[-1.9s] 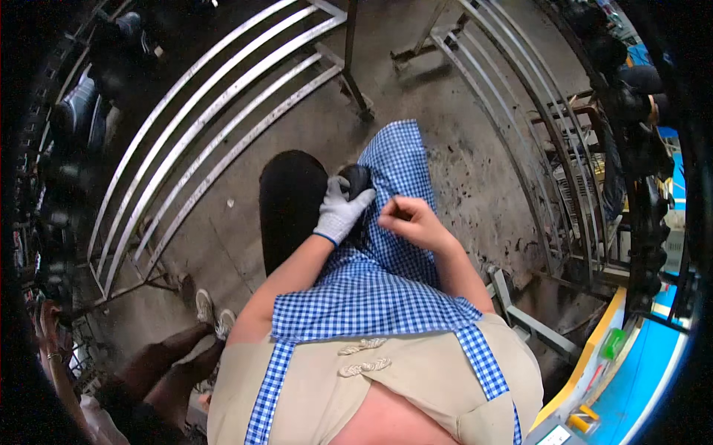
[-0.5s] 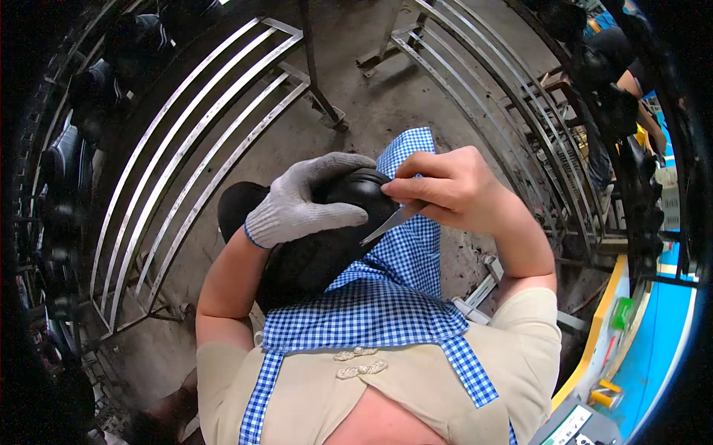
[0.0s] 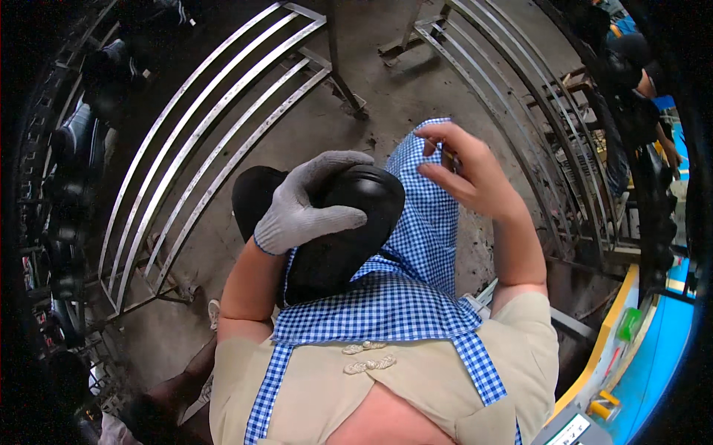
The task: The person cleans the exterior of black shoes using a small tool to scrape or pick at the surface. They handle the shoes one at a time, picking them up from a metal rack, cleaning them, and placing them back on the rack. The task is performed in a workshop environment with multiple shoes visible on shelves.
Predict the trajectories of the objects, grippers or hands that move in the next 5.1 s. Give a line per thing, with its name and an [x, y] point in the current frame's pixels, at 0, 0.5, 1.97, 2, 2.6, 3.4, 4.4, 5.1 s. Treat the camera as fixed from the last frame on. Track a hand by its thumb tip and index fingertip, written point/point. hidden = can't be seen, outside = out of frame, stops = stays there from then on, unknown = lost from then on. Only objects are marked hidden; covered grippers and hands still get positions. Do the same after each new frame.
black leather shoe: [343, 228] [320, 212] [378, 128] [384, 116] outside outside stops
black leather shoe: hidden hidden outside outside outside [386, 133] [347, 145] [374, 159]
small metal scraper with yellow grip: [448, 158] [420, 172] hidden hidden hidden [446, 99] [432, 144] hidden
left hand: [362, 223]/[363, 160] [305, 175]/[301, 133] [262, 137]/[279, 123] [260, 129]/[276, 113] outside [356, 101]/[385, 102] [385, 173]/[390, 153] [344, 139]/[299, 96]
right hand: [426, 165]/[418, 140] [414, 189]/[409, 152] [472, 159]/[462, 139] [478, 156]/[472, 133] outside [395, 154]/[414, 71] [429, 147]/[414, 125] [400, 189]/[381, 170]

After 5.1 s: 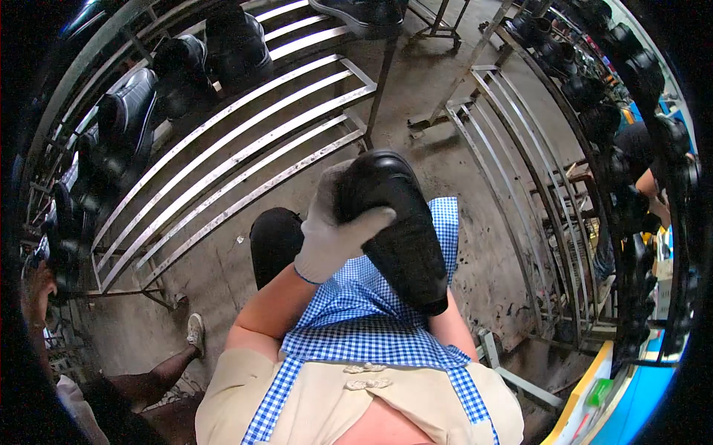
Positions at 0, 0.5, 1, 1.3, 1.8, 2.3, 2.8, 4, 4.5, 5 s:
black leather shoe: [362, 13] [362, 13] [362, 13] [362, 13] [362, 13] [362, 13] [362, 13] [400, 186] [431, 256] [440, 281]
black leather shoe: [396, 228] [392, 229] [376, 266] [378, 268] [357, 195] [367, 109] [303, 36] [296, 36] hidden hidden
small metal scraper with yellow grip: hidden hidden [422, 228] [433, 234] [413, 158] [389, 86] [367, 32] [485, 225] [453, 229] [449, 272]
left hand: [389, 214]/[358, 166] [382, 198]/[364, 159] [405, 248]/[405, 206] [405, 247]/[402, 208] [284, 150]/[292, 134] [350, 215]/[337, 174] [334, 224]/[323, 189] [398, 226]/[384, 183] [422, 264]/[433, 240] [421, 289]/[432, 267]
right hand: [412, 258]/[395, 237] [415, 256]/[399, 249] [447, 252]/[430, 229] [459, 259]/[445, 235] [427, 264]/[433, 215] [360, 199]/[378, 158] [345, 49]/[344, 41] [445, 225]/[450, 217] [453, 242]/[450, 226] [470, 276]/[463, 268]

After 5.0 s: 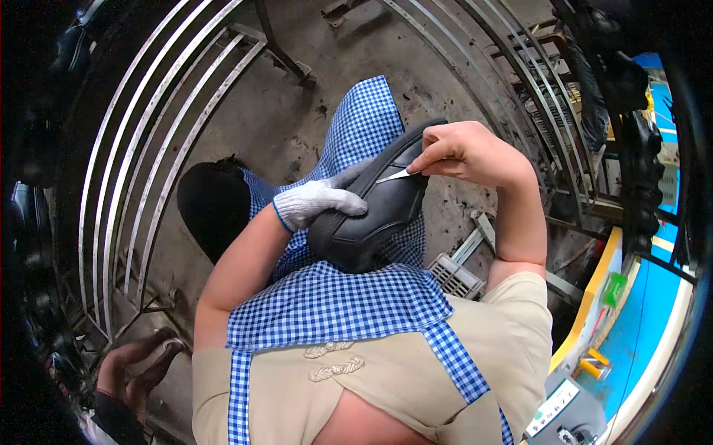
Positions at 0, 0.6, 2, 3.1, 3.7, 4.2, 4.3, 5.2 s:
black leather shoe: [373, 204] [367, 192] [360, 193] [360, 193] [356, 194] [359, 194] [360, 194] [348, 121]
small metal scraper with yellow grip: [399, 175] [398, 159] [393, 164] [396, 164] [399, 162] [400, 169] [397, 170] [372, 161]
left hand: [365, 208]/[379, 170] [358, 204]/[375, 172] [357, 210]/[375, 174] [359, 204]/[375, 172] [360, 203]/[375, 172] [360, 203]/[374, 174] [360, 203]/[374, 173] [350, 176]/[319, 125]
right hand: [429, 174]/[416, 166] [427, 152]/[412, 145] [418, 156]/[403, 150] [424, 153]/[413, 148] [430, 158]/[420, 151] [433, 165]/[423, 157] [429, 166]/[421, 159] [367, 163]/[366, 136]

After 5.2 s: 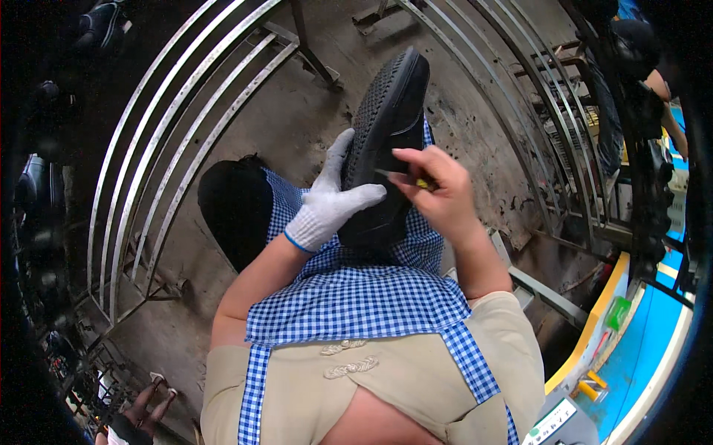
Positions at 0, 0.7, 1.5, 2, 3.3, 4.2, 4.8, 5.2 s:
black leather shoe: [387, 139] [392, 133] [394, 133] [394, 132] [349, 146] [352, 184] [373, 183] [381, 187]
small metal scraper with yellow grip: [403, 178] [398, 168] [399, 172] [397, 167] [472, 139] [395, 184] [395, 179] [434, 161]
left hand: [381, 191]/[351, 137] [398, 181]/[364, 144] [400, 181]/[361, 145] [398, 182]/[360, 146] [314, 212]/[308, 186] [371, 198]/[374, 192] [390, 201]/[396, 200] [391, 208]/[394, 204]
right hand: [399, 180]/[400, 154] [391, 173]/[395, 153] [392, 176]/[397, 154] [391, 181]/[391, 158] [430, 148]/[436, 136] [436, 205]/[405, 188] [409, 186]/[407, 173] [435, 159]/[432, 154]

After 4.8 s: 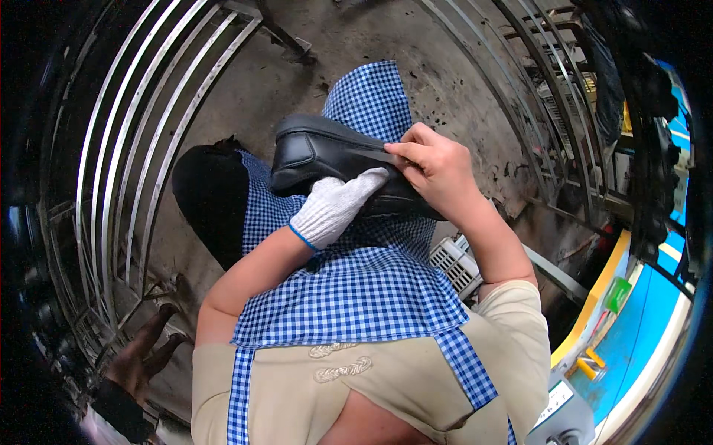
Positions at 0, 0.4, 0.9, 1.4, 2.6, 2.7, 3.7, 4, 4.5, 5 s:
black leather shoe: [351, 165] [362, 168] [344, 143] [227, 1] hidden hidden hidden hidden hidden hidden
black leather shoe: hidden hidden hidden hidden [143, 157] [165, 160] [266, 157] [240, 125] [282, 125] [205, 215]
small metal scraper with yellow grip: [379, 156] [423, 132] [461, 108] [329, 120] [403, 93] [412, 93] [381, 111] [393, 117] [405, 123] [412, 127]
left hand: [375, 179]/[382, 177] [376, 188]/[380, 181] [300, 146]/[326, 133] [188, 81]/[244, 51] [31, 262]/[74, 141] [39, 264]/[110, 123] [305, 152]/[296, 142] [278, 139]/[268, 142] [335, 264]/[340, 237] [231, 161]/[177, 100]
right hand: [395, 163]/[392, 148] [424, 130]/[421, 124] [424, 146]/[432, 103] [296, 132]/[329, 44] [242, 201]/outside [265, 199]/outside [352, 119]/[341, 99] [399, 123]/[381, 110] [398, 137]/[356, 127] [391, 132]/[381, 130]

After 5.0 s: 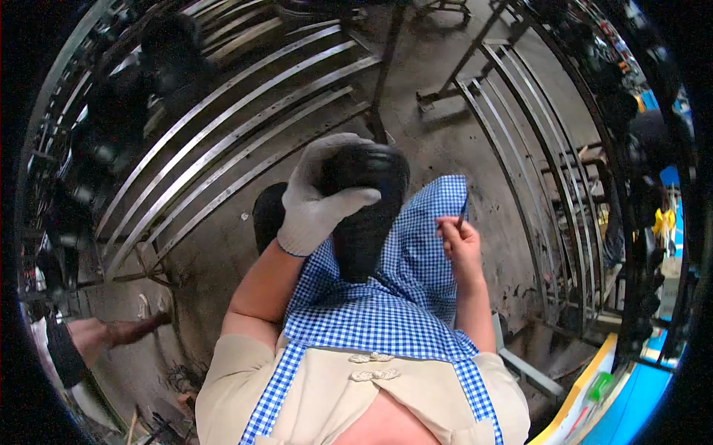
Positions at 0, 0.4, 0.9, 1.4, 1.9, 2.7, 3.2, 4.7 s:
black leather shoe: [365, 209] [374, 242] [337, 189] [333, 96] [225, 4] [240, 34] stops
black leather shoe: [174, 56] [174, 56] [174, 56] [174, 56] [173, 46] [366, 218] [387, 228] [385, 220]
small metal scraper with yellow grip: [459, 224] [466, 220] hidden hidden hidden hidden hidden [487, 241]
left hand: [376, 192]/[353, 139] [394, 223]/[389, 174] [268, 122]/[294, 119] [311, 207]/[306, 164] [187, 62]/[160, 48] [322, 192]/[303, 156] [360, 210]/[339, 166] [304, 199]/[300, 159]
right hand: [444, 223]/[437, 221] [437, 217]/[439, 198] [397, 282]/[417, 207] [331, 181]/[355, 119] [279, 2]/[279, 15] [440, 241]/[400, 236] [443, 243]/[412, 246] [438, 257]/[473, 214]

